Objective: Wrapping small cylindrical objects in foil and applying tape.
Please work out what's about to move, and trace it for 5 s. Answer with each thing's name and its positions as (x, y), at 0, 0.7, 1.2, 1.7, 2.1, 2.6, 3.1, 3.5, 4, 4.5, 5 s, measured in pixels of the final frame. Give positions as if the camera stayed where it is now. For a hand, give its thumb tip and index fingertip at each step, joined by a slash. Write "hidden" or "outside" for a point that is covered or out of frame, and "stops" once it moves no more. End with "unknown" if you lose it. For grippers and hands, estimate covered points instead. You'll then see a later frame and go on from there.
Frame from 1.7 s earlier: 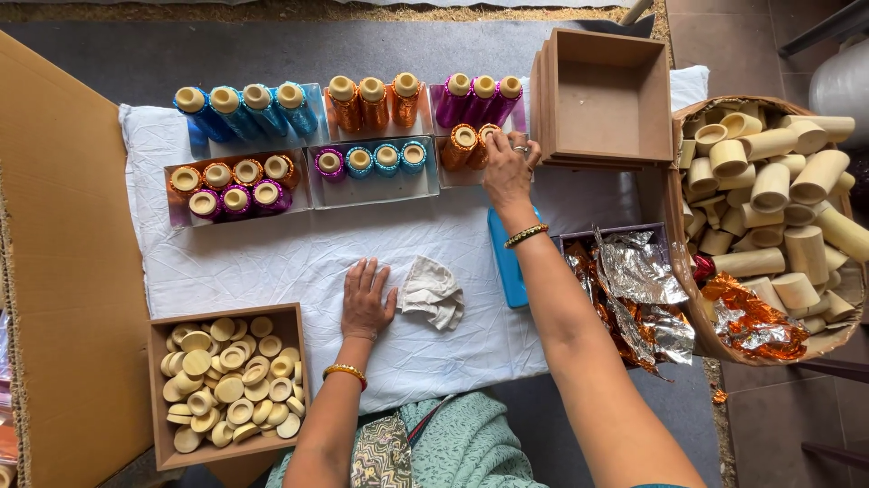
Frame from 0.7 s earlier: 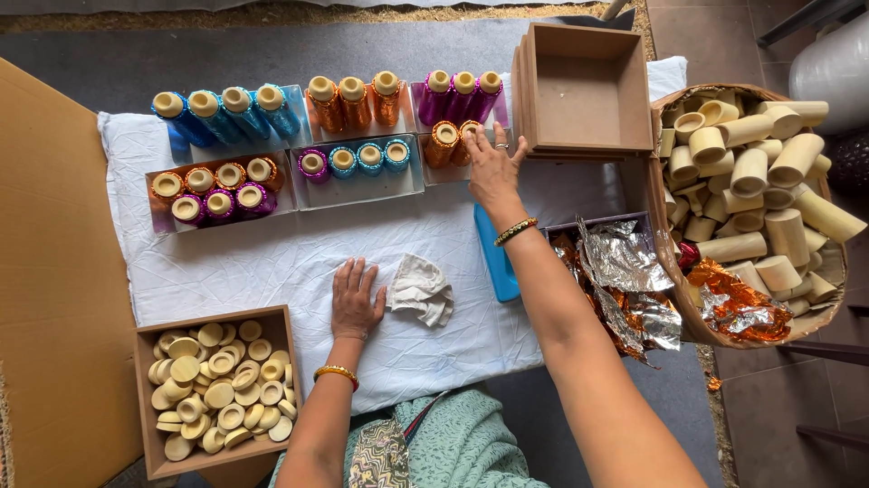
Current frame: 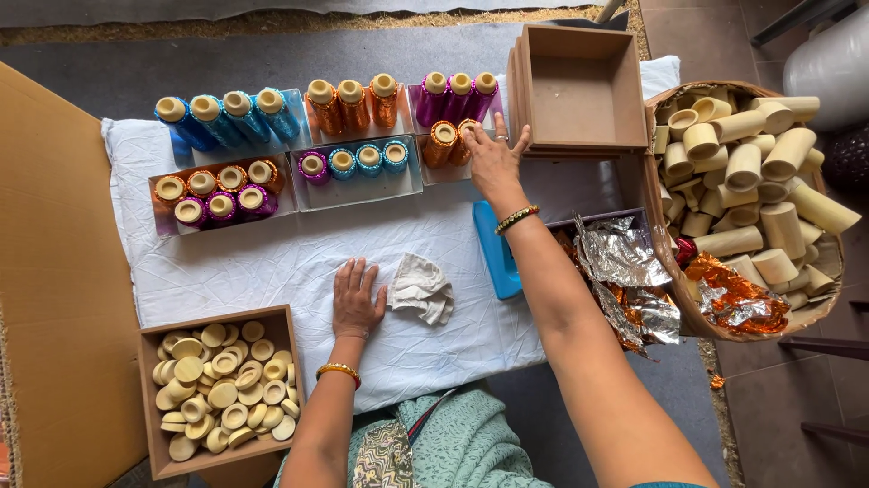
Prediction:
bare beige tube: (743, 165) (743, 165) (743, 165) (743, 165) (743, 165) (743, 165) (743, 165) (743, 165) (756, 160) (778, 200) (477, 294)
left hand: (384, 288)/(375, 268) (384, 287)/(374, 266) (388, 291)/(377, 268) (410, 325)/(405, 312) (409, 337)/(405, 323) (423, 339)/(418, 325) (416, 338)/(414, 323) (408, 342)/(404, 327) (412, 334)/(410, 321) (432, 306)/(426, 289) (414, 293)/(409, 288)
right hand: (483, 156)/(466, 130) (505, 177)/(491, 139) (488, 290)/(480, 270) (492, 330)/(489, 330) (573, 264)/(566, 268) (666, 231)/(680, 213) (685, 222)/(693, 213) (731, 179)/(735, 169) (714, 197)/(727, 160) (765, 205)/(808, 187) (471, 305)/(462, 269)

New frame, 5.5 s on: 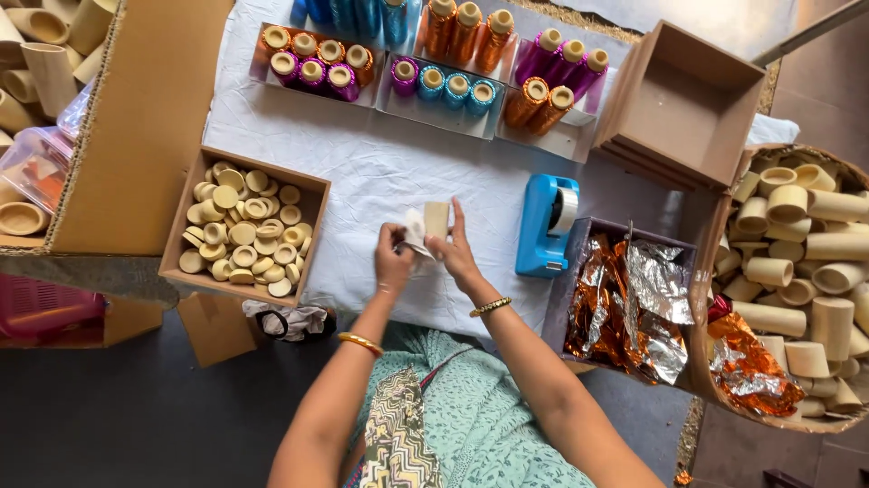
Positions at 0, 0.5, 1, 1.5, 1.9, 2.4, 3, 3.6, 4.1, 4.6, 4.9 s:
white cloth rag: (415, 236) (440, 231) (434, 228) (449, 230) (412, 227) (437, 233) (441, 213) (418, 209) (405, 190) (417, 207) (410, 191)
bare beige tube: (436, 222) (447, 236) (442, 219) (451, 223) (437, 217) (437, 215) (443, 206) (417, 214) (402, 200) (411, 190) (407, 205)
left hand: (408, 241)/(404, 232) (443, 258)/(448, 226) (442, 253)/(433, 215) (433, 254)/(437, 201) (428, 230)/(419, 230) (454, 234)/(445, 230) (440, 227)/(431, 195) (427, 234)/(413, 200) (399, 217)/(400, 214) (410, 221)/(403, 195) (410, 224)/(400, 197)
right hand: (429, 238)/(456, 199) (449, 235)/(442, 227) (456, 219)/(449, 216) (450, 224)/(445, 220) (456, 212)/(455, 208) (436, 242)/(439, 218) (443, 221)/(458, 196) (426, 209)/(422, 181) (417, 217)/(396, 194) (421, 221)/(418, 208) (414, 196)/(415, 183)

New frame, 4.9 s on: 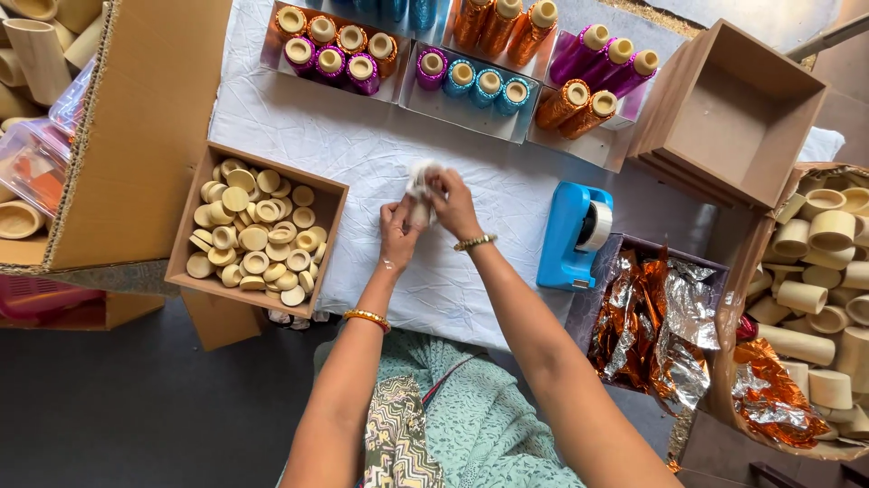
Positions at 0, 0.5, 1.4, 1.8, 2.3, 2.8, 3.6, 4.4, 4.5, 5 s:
white cloth rag: (422, 186) (429, 169) (427, 209) (423, 222) (424, 205) (427, 176) (423, 188) (424, 197) (432, 173) (434, 174)
bare beige tube: (420, 203) (423, 191) (429, 189) (429, 194) (428, 183) (426, 179) (423, 188) (425, 189) (423, 189) (424, 207)
right hand: (428, 194)/(430, 180) (433, 180)/(435, 165) (429, 217)/(433, 204) (426, 225)/(426, 210) (430, 214)/(433, 202) (435, 180)/(437, 172) (435, 193)/(437, 182) (433, 202)/(439, 184) (439, 186)/(442, 174) (442, 184)/(445, 174)

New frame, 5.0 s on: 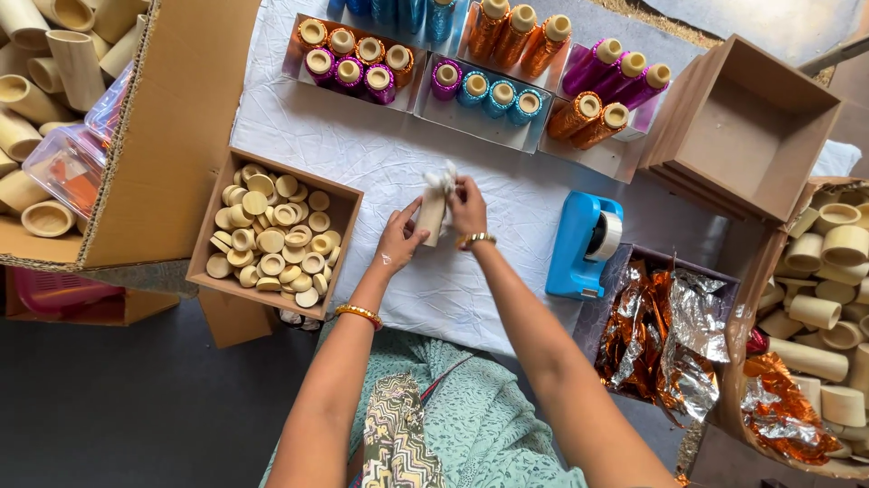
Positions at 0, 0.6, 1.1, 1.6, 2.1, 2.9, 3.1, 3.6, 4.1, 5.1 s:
white cloth rag: (441, 183) (439, 189) (435, 188) (429, 212) (423, 225) (442, 196) (427, 226) (440, 199) (478, 207) (484, 269)
bare beige tube: (430, 216) (425, 212) (426, 217) (423, 214) (426, 217) (425, 214) (430, 219) (437, 226) (438, 228) (465, 237)
left hand: (428, 234)/(422, 198) (424, 227)/(415, 195) (418, 232)/(418, 196) (417, 229)/(411, 200) (424, 237)/(415, 205) (427, 233)/(412, 195) (419, 235)/(417, 206) (426, 215)/(440, 208) (453, 241)/(442, 212) (460, 242)/(468, 227)
right hand: (448, 193)/(451, 184) (439, 204)/(441, 191) (441, 203)/(444, 194) (432, 222)/(433, 207) (429, 237)/(434, 217) (442, 204)/(447, 200) (429, 242)/(435, 232) (450, 209)/(455, 210) (490, 221)/(495, 210) (484, 238)/(480, 239)

